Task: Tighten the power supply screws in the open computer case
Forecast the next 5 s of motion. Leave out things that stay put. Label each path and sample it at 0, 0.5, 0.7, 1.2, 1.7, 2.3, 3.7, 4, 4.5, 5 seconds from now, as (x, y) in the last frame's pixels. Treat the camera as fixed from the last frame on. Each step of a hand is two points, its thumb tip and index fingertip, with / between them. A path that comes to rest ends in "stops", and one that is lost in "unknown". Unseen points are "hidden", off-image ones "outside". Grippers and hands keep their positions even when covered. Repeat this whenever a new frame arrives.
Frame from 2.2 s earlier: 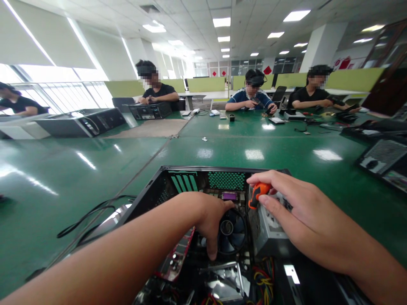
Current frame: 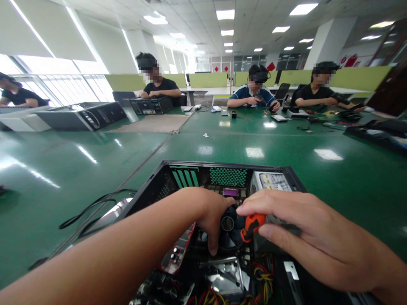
orange and black screwdriver: (251, 226) (253, 225) (255, 224) (255, 234) (263, 190) (259, 195) (254, 223) (251, 225) (255, 234) (260, 188)
left hand: (211, 254)/(239, 214) (211, 252)/(239, 215) (211, 250)/(239, 215) (212, 253)/(239, 211) (210, 253)/(237, 200) (211, 255)/(237, 201) (212, 254)/(237, 216) (212, 254)/(238, 215) (212, 253)/(239, 209) (210, 255)/(236, 200)
right hand: (268, 233)/(242, 219) (268, 227)/(242, 214) (269, 228)/(243, 214) (262, 249)/(240, 226) (274, 197)/(255, 180) (269, 202)/(248, 184) (268, 228)/(245, 211) (268, 230)/(245, 214) (263, 254)/(246, 230) (273, 196)/(256, 179)

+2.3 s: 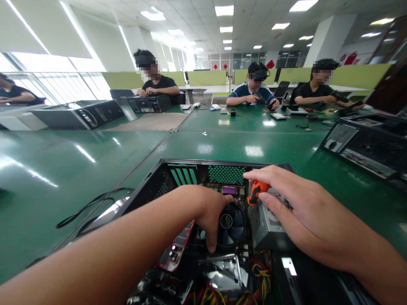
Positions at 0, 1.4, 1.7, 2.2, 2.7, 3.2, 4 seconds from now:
orange and black screwdriver: (256, 191) (250, 220) (247, 221) (251, 230) (257, 184) (255, 188) (254, 187)
left hand: (208, 252)/(235, 199) (209, 251)/(235, 214) (209, 251)/(236, 213) (209, 250)/(237, 207) (207, 253)/(234, 197) stops
right hand: (266, 198)/(244, 181) (264, 224)/(241, 208) (263, 226)/(240, 210) (259, 250)/(241, 226) (269, 192)/(253, 176) (265, 194)/(248, 180) (263, 192)/(247, 176)

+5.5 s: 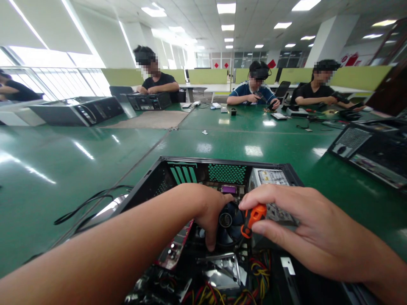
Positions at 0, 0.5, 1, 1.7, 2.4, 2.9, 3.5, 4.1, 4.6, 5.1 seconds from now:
orange and black screwdriver: (252, 220) (252, 228) (252, 227) (257, 189) (256, 188) (263, 199) (250, 218) (251, 232) (250, 227) (257, 190)
left hand: (209, 249)/(236, 212) (210, 251)/(237, 208) (220, 254)/(241, 206) (219, 257)/(236, 197) (219, 257)/(235, 195) (216, 256)/(235, 199) (217, 253)/(237, 203) unknown
right hand: (262, 229)/(245, 213) (258, 241)/(241, 217) (263, 236)/(241, 222) (268, 192)/(249, 177) (268, 191)/(248, 172) (270, 198)/(258, 181) (260, 224)/(241, 204) (264, 247)/(242, 231) (260, 238)/(245, 225) (267, 194)/(251, 178)

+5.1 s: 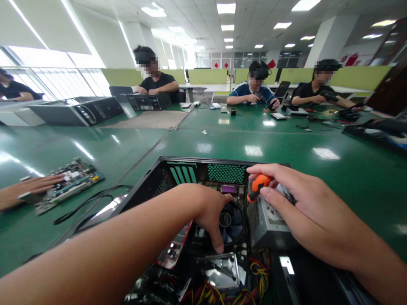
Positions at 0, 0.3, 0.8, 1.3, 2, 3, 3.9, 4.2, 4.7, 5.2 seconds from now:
orange and black screwdriver: (257, 187) (255, 186) (262, 184) (257, 187) (257, 187) (254, 187) (249, 218) (249, 218) (246, 218) (270, 197)
left hand: (218, 256)/(234, 194) (218, 256)/(233, 194) (218, 257)/(234, 194) (217, 256)/(234, 195) (217, 256)/(234, 195) (217, 255)/(233, 193) (217, 252)/(238, 205) (218, 250)/(238, 204) stops
right hand: (266, 191)/(250, 174) (266, 191)/(249, 173) (267, 188)/(256, 175) (263, 192)/(250, 179) (265, 191)/(253, 179) (266, 188)/(246, 172) (267, 222)/(240, 205) (265, 220)/(238, 204) (254, 229)/(237, 215) (286, 196)/(271, 167)

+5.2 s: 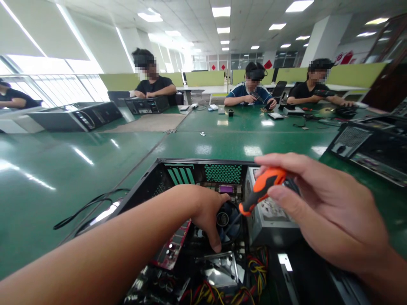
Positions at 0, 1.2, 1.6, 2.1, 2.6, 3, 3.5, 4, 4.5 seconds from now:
orange and black screwdriver: (256, 194) (242, 185) (242, 186) (243, 185) (246, 184) (246, 187) (237, 213) (235, 210) (238, 199)
left hand: (215, 254)/(233, 201) (213, 253)/(229, 193) (213, 254)/(230, 194) (213, 255)/(229, 194) (214, 252)/(231, 194) (212, 252)/(230, 196) (215, 250)/(233, 207) (212, 252)/(233, 197) (212, 252)/(230, 196)
right hand: (271, 193)/(256, 166) (251, 189)/(232, 176) (252, 189)/(231, 177) (253, 186)/(234, 174) (246, 190)/(236, 178) (256, 190)/(237, 177) (252, 214)/(227, 205) (249, 210)/(222, 197) (249, 199)/(226, 181)

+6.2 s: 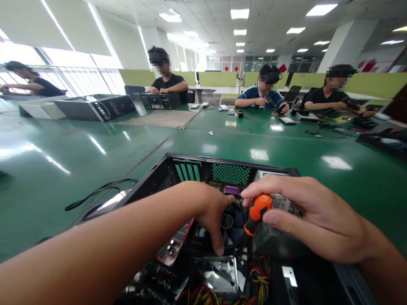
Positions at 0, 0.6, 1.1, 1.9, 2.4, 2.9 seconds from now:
orange and black screwdriver: (256, 214) (250, 219) (252, 223) (254, 218) (263, 230) (253, 213)
right hand: (267, 217)/(246, 198) (262, 232)/(242, 210) (267, 234)/(245, 214) (271, 220)/(245, 205) (267, 253)/(257, 229) (268, 216)/(246, 194)

